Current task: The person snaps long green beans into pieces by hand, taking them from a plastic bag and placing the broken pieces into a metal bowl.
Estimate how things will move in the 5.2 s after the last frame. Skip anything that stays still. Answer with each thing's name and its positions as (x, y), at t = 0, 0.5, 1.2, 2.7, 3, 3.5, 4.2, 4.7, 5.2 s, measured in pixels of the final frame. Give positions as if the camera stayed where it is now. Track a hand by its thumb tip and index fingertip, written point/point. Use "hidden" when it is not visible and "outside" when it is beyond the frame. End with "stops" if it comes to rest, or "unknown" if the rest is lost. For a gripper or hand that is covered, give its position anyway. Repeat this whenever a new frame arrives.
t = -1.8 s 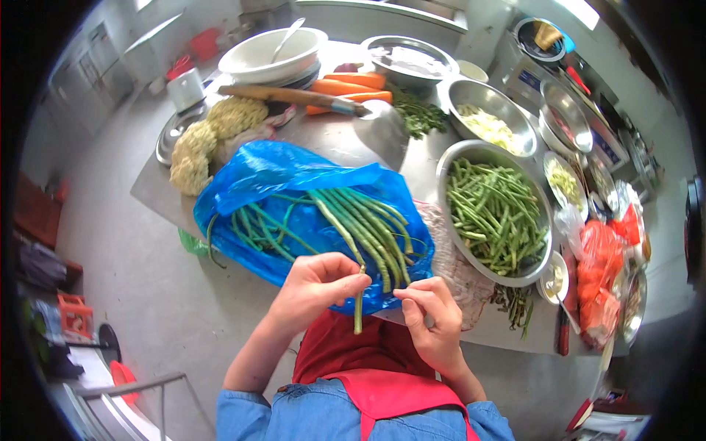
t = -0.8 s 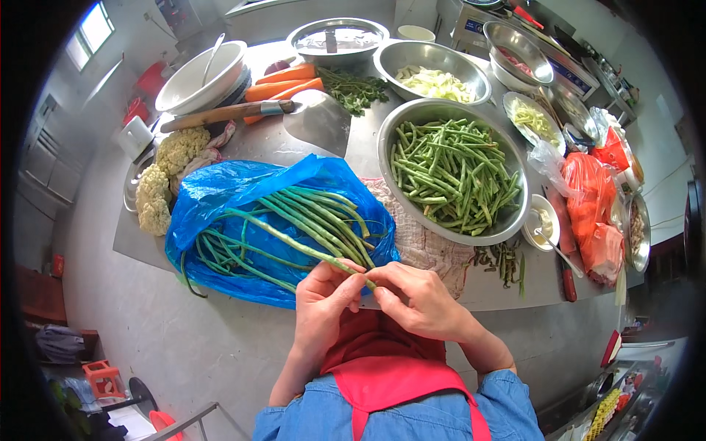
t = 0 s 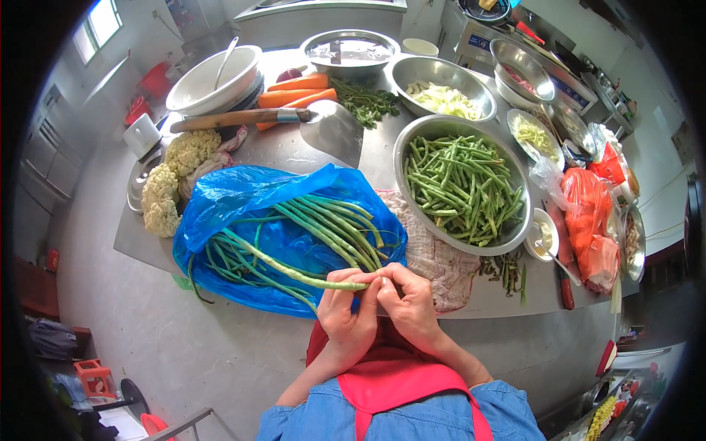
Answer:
long green bean: (281, 268) (293, 243) (301, 236) (365, 210) (362, 207) (361, 212) (356, 235) (354, 246) (353, 240)
handful of snapped bean pieces: hidden (430, 246) (345, 261) hidden hidden hidden (457, 263) (468, 277) (484, 267)
left hand: (379, 282)/(375, 275) (364, 283)/(365, 276) (354, 292)/(361, 296) (308, 211)/(327, 202) (329, 209)/(342, 197) (371, 210)/(379, 200) (375, 231)/(380, 223) (370, 245)/(383, 239) (388, 245)/(403, 254)
right hand: (382, 282)/(378, 280) (438, 236)/(421, 235) (333, 270)/(334, 273) (470, 285)/(449, 293) (464, 283)/(448, 293) (451, 282)/(441, 293) (464, 267)/(449, 263) (454, 273)/(451, 270) (483, 254)/(470, 254)

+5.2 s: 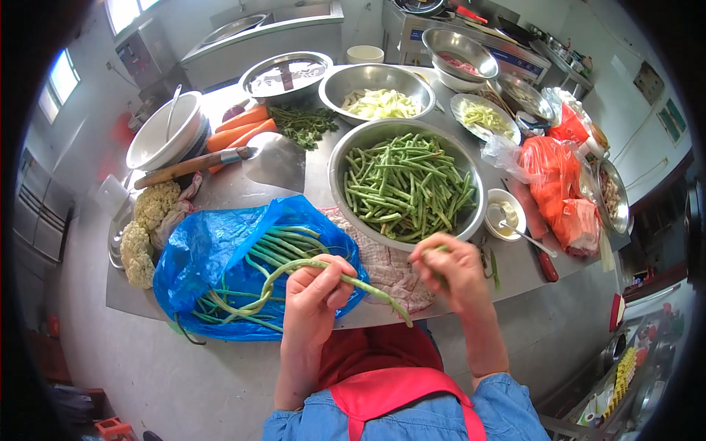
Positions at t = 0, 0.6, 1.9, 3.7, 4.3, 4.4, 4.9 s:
long green bean: (300, 263) (299, 277) (281, 262) (289, 271) (322, 271) (327, 270) (331, 280)
handful of snapped bean pieces: (439, 265) (431, 296) (409, 281) (405, 305) (387, 276) (380, 280) (386, 301)
left hand: (334, 263)/(350, 268) (321, 275)/(339, 261) (326, 257)/(345, 257) (278, 272)/(285, 268) (333, 274)/(337, 273) (340, 275)/(343, 274) (323, 268)/(335, 274)
right hand: (436, 251)/(422, 254) (425, 276)/(416, 275) (396, 283)/(389, 285) (418, 269)/(409, 274) (365, 284)/(358, 291) (358, 291)/(350, 293) (364, 287)/(363, 307)

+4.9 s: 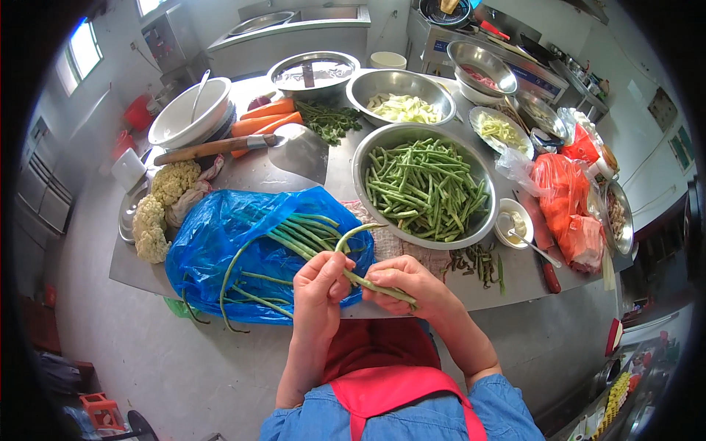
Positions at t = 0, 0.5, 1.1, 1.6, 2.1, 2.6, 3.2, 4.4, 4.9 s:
long green bean: (345, 268) (342, 270) (329, 241) (362, 264) (370, 287) (387, 265) (358, 253) hidden hidden
handful of snapped bean pieces: (397, 292) (394, 290) (402, 291) (395, 266) (390, 288) (406, 260) (441, 158) hidden hidden
left hand: (339, 255)/(351, 263) (334, 255)/(347, 262) (322, 257)/(337, 260) (353, 273)/(372, 278) (363, 265)/(367, 253) (355, 270)/(357, 266) (333, 260)/(334, 253) (444, 283)/(453, 279) (462, 281)/(473, 269)
right hand: (377, 277)/(374, 297) (373, 298)/(372, 311) (398, 272)/(390, 282) (375, 266)/(365, 267) (382, 299)/(374, 307) (394, 270)/(387, 276) (443, 158)/(445, 151) (455, 284)/(444, 283) (496, 220)/(495, 206)

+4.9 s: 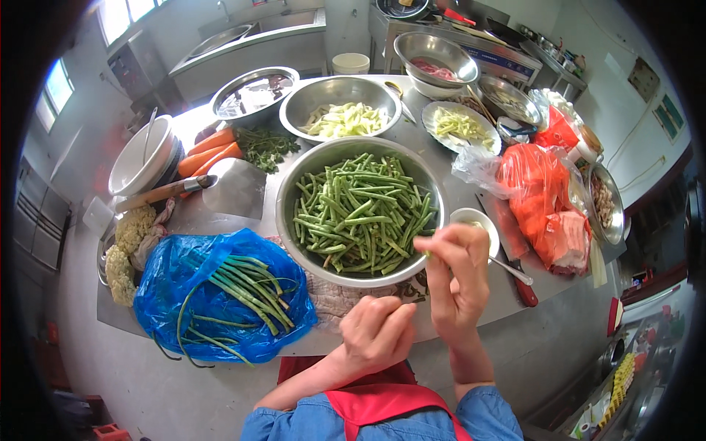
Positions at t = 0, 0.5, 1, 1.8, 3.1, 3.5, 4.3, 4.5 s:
long green bean: hidden hidden (235, 299) (126, 329) (236, 279) (238, 277) (244, 269) (249, 274)
left hand: (404, 315)/(411, 304) (411, 315)/(421, 289) (217, 348)/(208, 336) (97, 321)/(81, 312) (211, 271)/(225, 270) (214, 267)/(226, 268) (223, 268)/(240, 266) (229, 272)/(246, 269)
right hand: (429, 253)/(425, 237) (456, 251)/(445, 235) (421, 296)/(412, 291) (262, 325)/(252, 312) (289, 288)/(270, 323) (299, 323)/(287, 342) (401, 300)/(400, 318) (431, 286)/(447, 311)

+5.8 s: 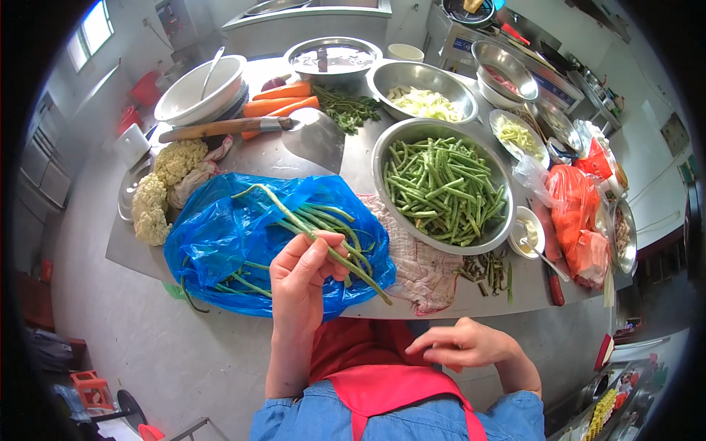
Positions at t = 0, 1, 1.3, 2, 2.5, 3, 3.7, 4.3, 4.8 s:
long green bean: (314, 237) (301, 259) (311, 266) (328, 247) (357, 252) (348, 234) (352, 258) (378, 253) (374, 233)
handful of snapped bean pieces: hidden hidden hidden (392, 270) (391, 262) (397, 274) (400, 261) (393, 266) (409, 252)
left hand: (319, 241)/(339, 234) (341, 269)/(354, 266) (346, 282)/(361, 285) (331, 250)/(341, 238) (363, 263)/(380, 254) (349, 247)/(355, 226) (354, 272)/(379, 267) (380, 273)/(389, 259) (387, 280)/(386, 274)
right hand: (433, 356)/(422, 348) (390, 248)/(382, 262) (386, 245)/(385, 261) (390, 272)/(384, 284) (398, 263)/(383, 272) (395, 276)/(387, 284) (402, 261)/(398, 269) (390, 269)/(381, 270) (409, 253)/(397, 254)

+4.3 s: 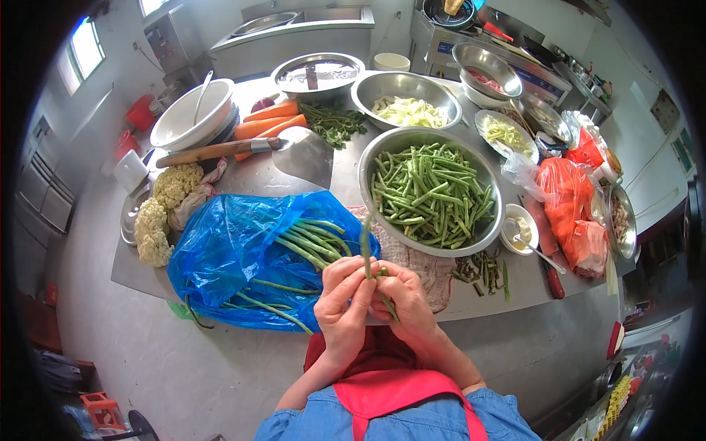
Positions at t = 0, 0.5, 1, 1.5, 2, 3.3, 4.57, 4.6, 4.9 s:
long green bean: (367, 262) (363, 244) (378, 262) (410, 280) hidden hidden hidden hidden hidden
long green bean: hidden hidden hidden hidden hidden hidden (313, 244) (313, 245) (331, 247)
blue plastic bag: (270, 259) (270, 259) (270, 259) (270, 259) (270, 259) (270, 259) (264, 242) (266, 245) (271, 244)
handful of snapped bean pieces: (383, 273) (398, 259) (410, 274) (446, 266) (404, 300) hidden hidden hidden hidden
left hand: (371, 281)/(378, 267) (379, 288)/(377, 281) (353, 280)/(340, 257) (384, 304)/(384, 300) (382, 307)/(382, 303) (457, 292)/(466, 269) (222, 139)/(220, 142) (225, 141)/(223, 146) (270, 221)/(278, 235)
right hand: (381, 277)/(372, 278) (398, 260)/(387, 262) (401, 278)/(393, 278) (436, 265)/(429, 264) (400, 300)/(399, 294) (457, 207)/(464, 183) (416, 275)/(417, 290) (424, 271)/(424, 287) (422, 269)/(421, 285)

